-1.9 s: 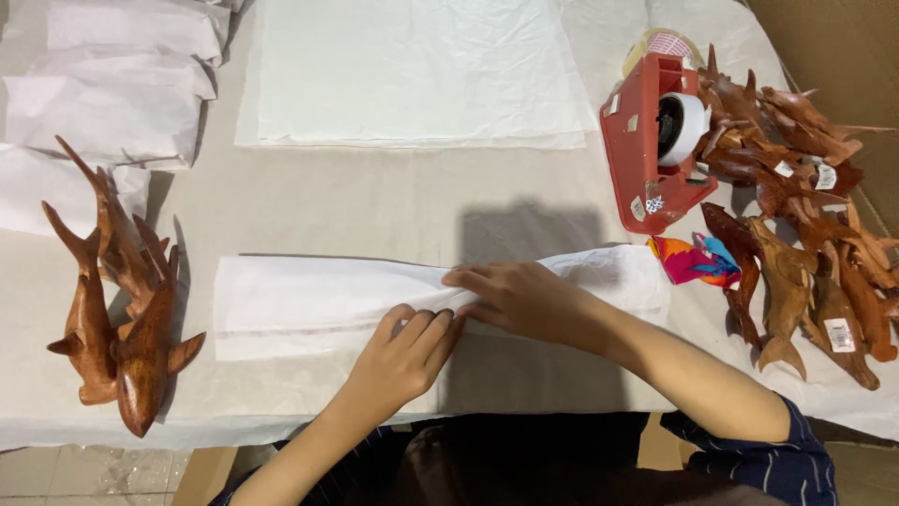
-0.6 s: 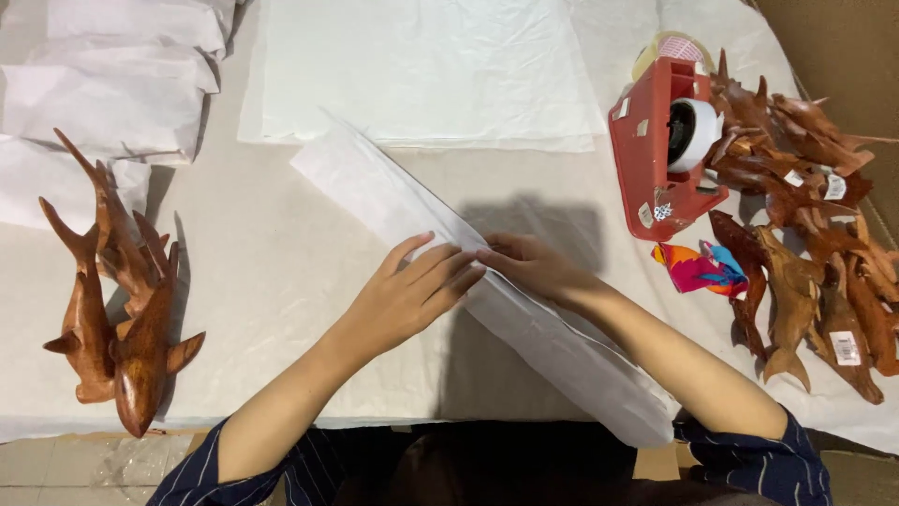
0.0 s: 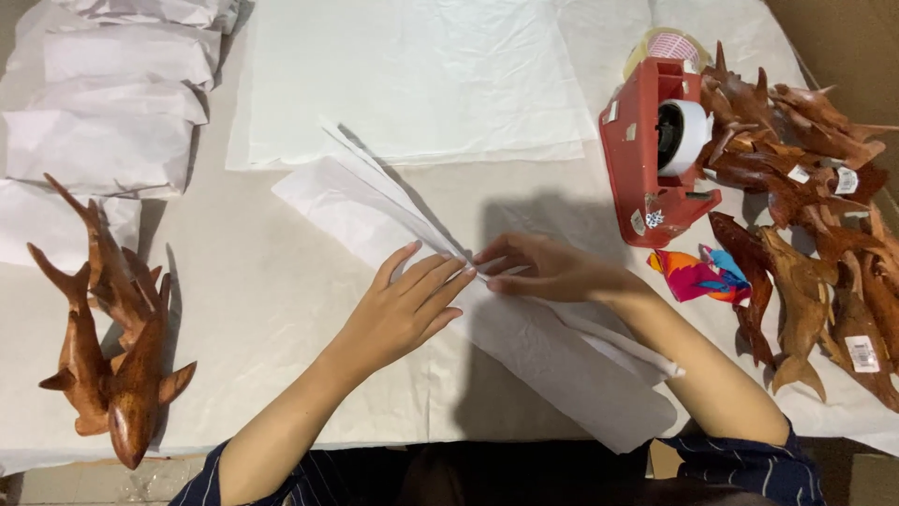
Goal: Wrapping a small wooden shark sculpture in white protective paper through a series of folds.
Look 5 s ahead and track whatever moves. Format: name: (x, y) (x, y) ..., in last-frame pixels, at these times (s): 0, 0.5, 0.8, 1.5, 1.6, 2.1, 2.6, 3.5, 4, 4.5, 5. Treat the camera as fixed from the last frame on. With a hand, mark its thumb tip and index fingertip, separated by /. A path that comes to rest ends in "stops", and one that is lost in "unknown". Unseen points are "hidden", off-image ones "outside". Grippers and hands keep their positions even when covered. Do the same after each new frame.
left hand: (466, 311)/(474, 272) (464, 307)/(475, 274) (466, 289)/(480, 265) (467, 275)/(474, 274) (464, 277)/(473, 274) (461, 276)/(487, 277) (468, 276)/(484, 279) (429, 264)/(493, 258) (491, 293)/(506, 274) (481, 294)/(493, 295) (485, 322)/(489, 310)
right hand: (492, 287)/(481, 263) (489, 281)/(485, 288) (493, 282)/(479, 291) (587, 414)/(611, 328) (608, 395)/(615, 355) (614, 387)/(622, 381) (623, 390)/(622, 392) (612, 385)/(616, 378) (633, 386)/(653, 390) (620, 429)/(660, 369) (585, 474)/(618, 431)

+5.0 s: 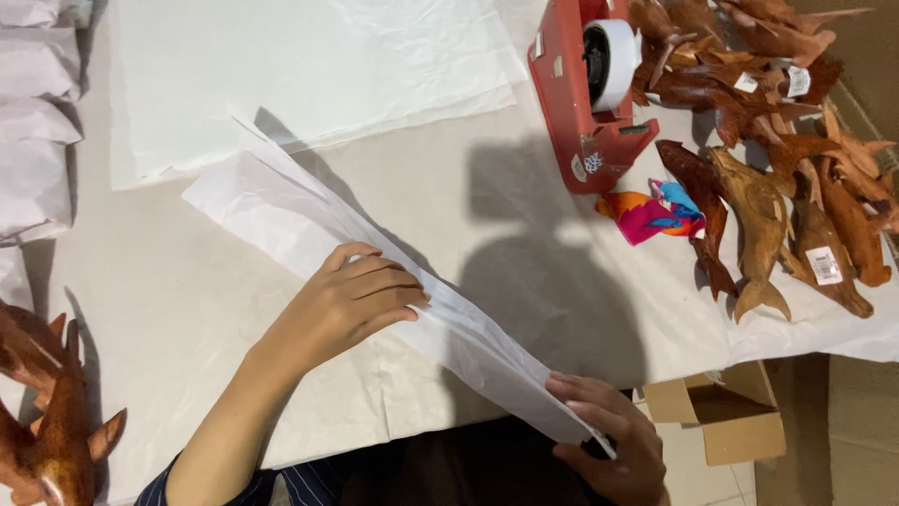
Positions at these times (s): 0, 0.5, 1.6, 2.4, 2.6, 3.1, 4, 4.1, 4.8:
white paper-wrapped bundle: (402, 297) (397, 300) (399, 306) (391, 303) (391, 305) (371, 289) (362, 276) stops
left hand: (418, 314)/(422, 299) (426, 319)/(416, 308) (427, 324)/(453, 326) (471, 383)/(478, 365) (472, 384)/(479, 364) (464, 331)/(465, 311) (462, 324)/(461, 296) (462, 323)/(459, 298) (458, 309)/(467, 307)
right hand: (549, 448)/(574, 402) (592, 398)/(583, 395) (564, 440)/(553, 390) (563, 465)/(553, 421) (549, 485)/(552, 428) (544, 392)/(544, 365) (547, 322)/(531, 317) (548, 327)/(531, 317) (545, 354)/(534, 341)

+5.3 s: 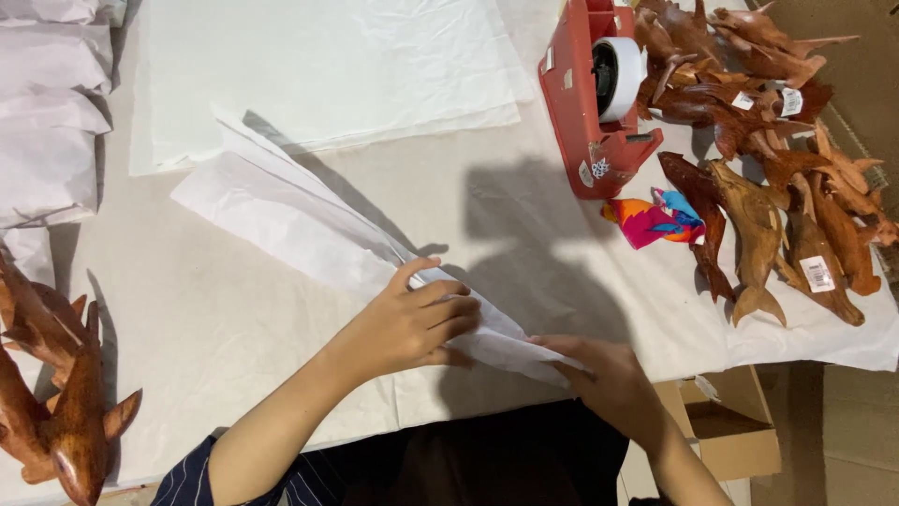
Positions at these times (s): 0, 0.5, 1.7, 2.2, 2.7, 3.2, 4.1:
white paper-wrapped bundle: (389, 270) (385, 271) (410, 299) (418, 306) (417, 311) stops
left hand: (482, 357)/(471, 321) (486, 354)/(480, 324) (486, 363)/(493, 366) (491, 375)/(499, 380) (478, 386)/(497, 376) (476, 413)/(470, 381) (413, 416)/(424, 407)
right hand: (551, 369)/(535, 344) (562, 340)/(535, 325) (491, 447)/(518, 369) (549, 422)/(516, 405) (531, 424)/(504, 425) (549, 415)/(507, 408) (473, 478)/(458, 429)

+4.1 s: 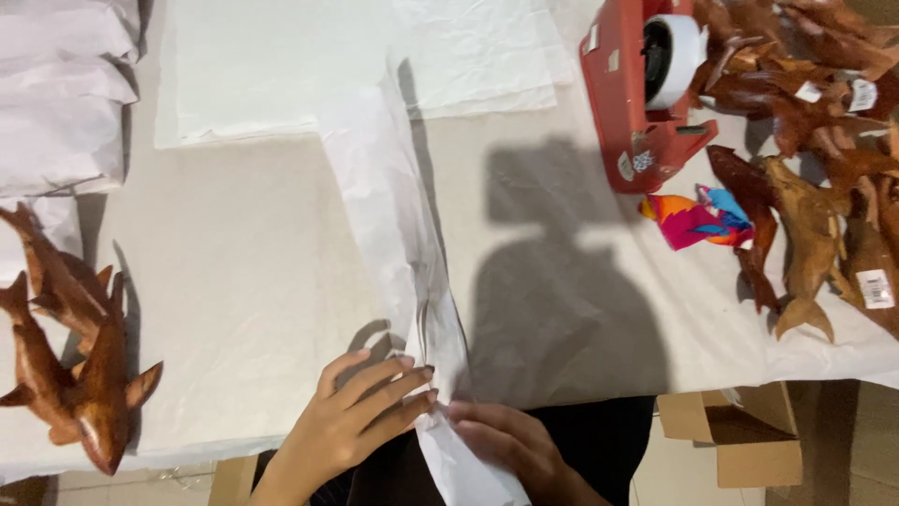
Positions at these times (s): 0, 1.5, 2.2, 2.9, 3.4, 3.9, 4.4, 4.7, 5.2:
white paper-wrapped bundle: (424, 302) (410, 316) (405, 282) (403, 264) (398, 258) (396, 255) (409, 255) (409, 253) (398, 261)
left hand: (417, 408)/(429, 399) (421, 388)/(424, 392) (425, 418)/(427, 392) (415, 421)/(396, 386) (371, 374)/(364, 349) (408, 361)/(351, 280) (378, 333)/(375, 293) (376, 331)/(375, 304) (374, 330)/(373, 315)
right hand: (475, 479)/(462, 426) (483, 501)/outside (490, 419)/(472, 410) (441, 345)/(465, 356) (439, 352)/(445, 312) (418, 331)/(427, 299) (414, 332)/(437, 285) (413, 333)/(423, 288) (409, 367)/(421, 289)

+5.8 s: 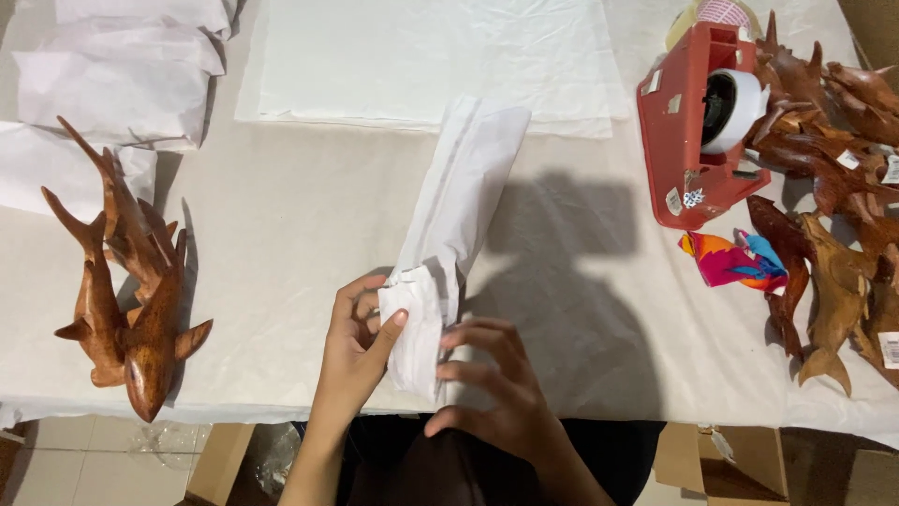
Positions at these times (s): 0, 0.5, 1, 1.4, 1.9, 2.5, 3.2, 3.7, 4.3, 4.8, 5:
white paper-wrapped bundle: (441, 253) (429, 258) (429, 257) (441, 259) (461, 254) (472, 265) (454, 258) (439, 261) (439, 263) (427, 265) (424, 263)
left hand: (400, 315)/(385, 280) (387, 312)/(385, 281) (391, 312)/(383, 281) (410, 306)/(392, 268) (440, 420)/(398, 362) (439, 397)/(430, 402) (462, 381)/(458, 310) (441, 349)/(446, 319) (443, 378)/(424, 352) (438, 389)/(430, 366) (436, 388)/(437, 335)
right hand: (424, 431)/(441, 376) (391, 398)/(413, 399) (401, 423)/(413, 385) (431, 405)/(423, 378) (482, 376)/(480, 365) (484, 393)/(473, 390) (526, 415)/(502, 404) (493, 371)/(511, 341) (472, 365)/(479, 336) (494, 368)/(489, 341) (495, 370)/(489, 341)

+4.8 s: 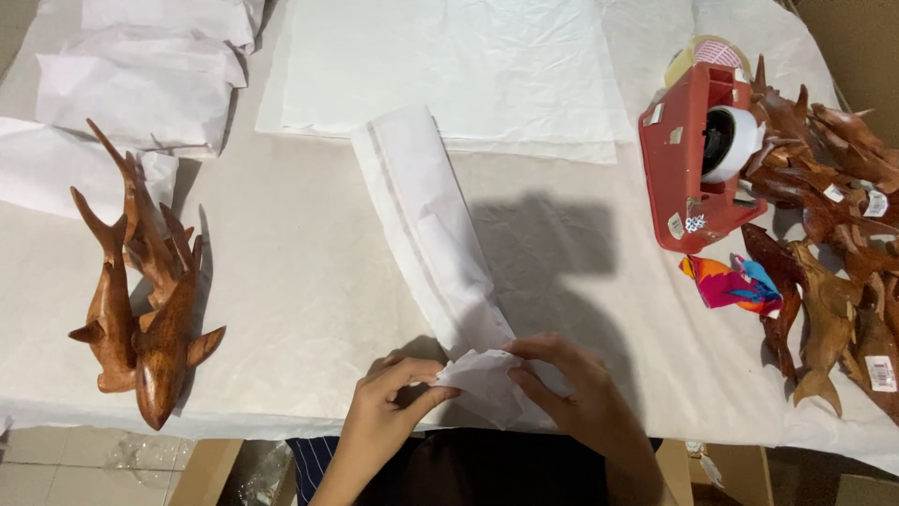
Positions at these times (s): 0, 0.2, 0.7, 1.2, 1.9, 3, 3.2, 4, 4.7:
white paper-wrapped bundle: (448, 274) (445, 272) (442, 270) (459, 261) (465, 252) (505, 248) (519, 252) (526, 249) (511, 247)
left hand: (454, 396)/(448, 373) (452, 396)/(455, 342) (445, 382)/(465, 345) (442, 372)/(449, 324) (450, 338)/(447, 317) (492, 338)/(472, 284) (505, 337)/(492, 290) (509, 345)/(495, 302) (487, 324)/(472, 287)
right hand: (514, 376)/(509, 349) (513, 379)/(508, 350) (502, 356)/(493, 328) (511, 352)/(509, 324) (497, 343)/(496, 302) (541, 333)/(544, 297) (538, 342)/(545, 298) (520, 352)/(536, 294) (521, 336)/(532, 293)

